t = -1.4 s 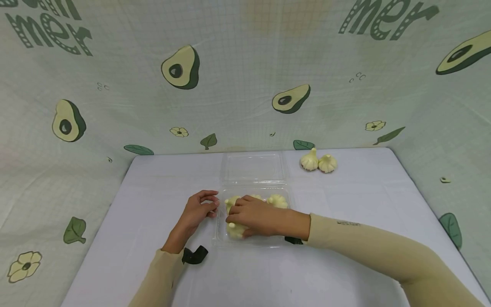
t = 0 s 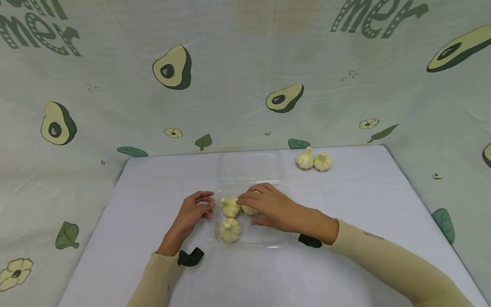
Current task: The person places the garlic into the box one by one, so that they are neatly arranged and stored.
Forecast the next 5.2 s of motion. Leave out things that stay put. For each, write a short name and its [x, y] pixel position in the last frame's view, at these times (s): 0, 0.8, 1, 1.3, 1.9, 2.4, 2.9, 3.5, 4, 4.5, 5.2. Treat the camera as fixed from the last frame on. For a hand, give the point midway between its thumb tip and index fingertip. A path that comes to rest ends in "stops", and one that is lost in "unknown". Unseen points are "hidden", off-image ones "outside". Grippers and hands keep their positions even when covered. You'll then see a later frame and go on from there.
garlic bulb: [323, 162] [323, 162] [323, 162] [323, 162] [323, 162] [323, 161] [323, 162] [329, 167] [303, 185] [267, 210] [252, 226]
right hand: [246, 217] [326, 171] [332, 169] [333, 166] [326, 161] [327, 160] [329, 162] [335, 168] [305, 187] [267, 213] [253, 231]

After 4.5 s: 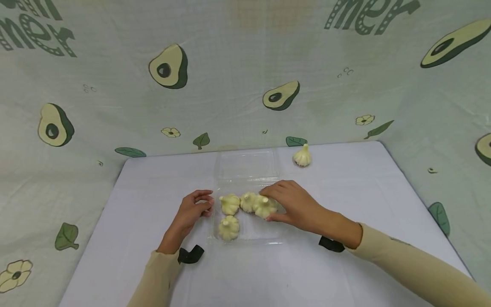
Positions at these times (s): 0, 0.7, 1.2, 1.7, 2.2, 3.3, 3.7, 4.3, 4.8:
garlic bulb: [265, 206] [251, 223] stops
right hand: [265, 210] [251, 228] [251, 232] [252, 233] [251, 231] [287, 180] [313, 162] [311, 156] [306, 156]

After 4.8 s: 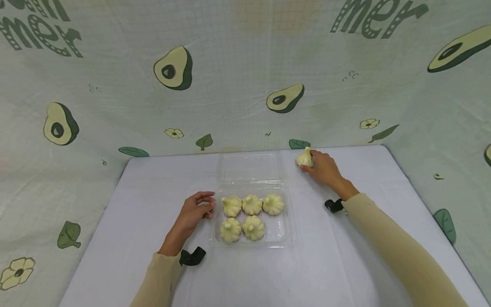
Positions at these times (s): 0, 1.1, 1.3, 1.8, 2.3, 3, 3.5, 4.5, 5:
garlic bulb: [305, 159] [300, 176] [296, 182] [286, 199] [281, 213] [277, 224] stops
right hand: [309, 159] [305, 179] [299, 185] [289, 202] [285, 218] [279, 228] stops

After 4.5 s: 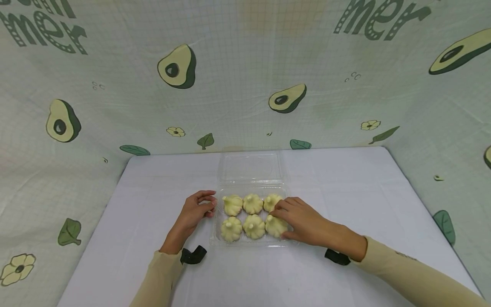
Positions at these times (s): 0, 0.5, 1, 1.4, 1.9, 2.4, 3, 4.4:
right hand: [278, 229] [279, 229] [280, 227] [286, 211] [294, 188] [292, 181] stops

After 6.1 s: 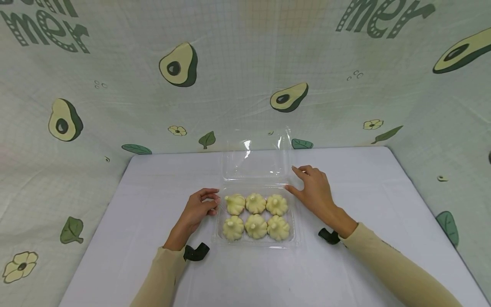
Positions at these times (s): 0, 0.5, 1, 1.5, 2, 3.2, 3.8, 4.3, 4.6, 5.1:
garlic bulb: [233, 228] [233, 228] [233, 228] [233, 228] [233, 228] [233, 228] [234, 226] [234, 217] [234, 213] [235, 211]
garlic bulb: [256, 227] [256, 227] [256, 227] [256, 227] [256, 227] [256, 227] [257, 224] [256, 216] [256, 211] [257, 209]
garlic bulb: [278, 228] [278, 228] [278, 228] [278, 228] [278, 228] [278, 228] [278, 225] [277, 216] [277, 211] [278, 209]
clear plastic clamshell box: [256, 208] [256, 208] [256, 208] [256, 209] [256, 212] [256, 214] [256, 213] [256, 203] [255, 199] [257, 197]
left hand: [218, 198] [218, 198] [218, 197] [218, 198] [218, 197] [219, 196] [218, 195] [218, 188] [218, 184] [219, 183]
right hand: [292, 179] [294, 179] [296, 184] [299, 192] [303, 194] [298, 198] [300, 199] [299, 212] [299, 220] [296, 227]

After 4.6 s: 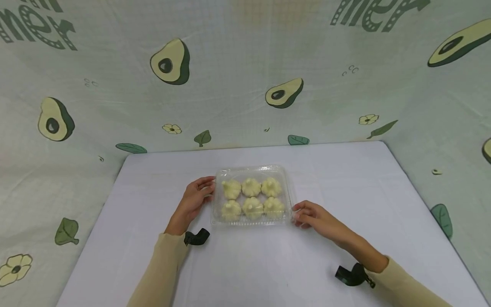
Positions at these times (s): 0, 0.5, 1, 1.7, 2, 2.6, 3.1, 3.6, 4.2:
garlic bulb: [231, 211] [232, 209] [232, 209] [232, 209] [232, 209] [232, 208] [234, 202] stops
left hand: [214, 182] [215, 181] [215, 181] [212, 191] [213, 210] [220, 227] [223, 220] stops
right hand: [296, 217] [292, 224] [290, 225] [289, 226] [290, 225] [291, 224] [292, 219] stops

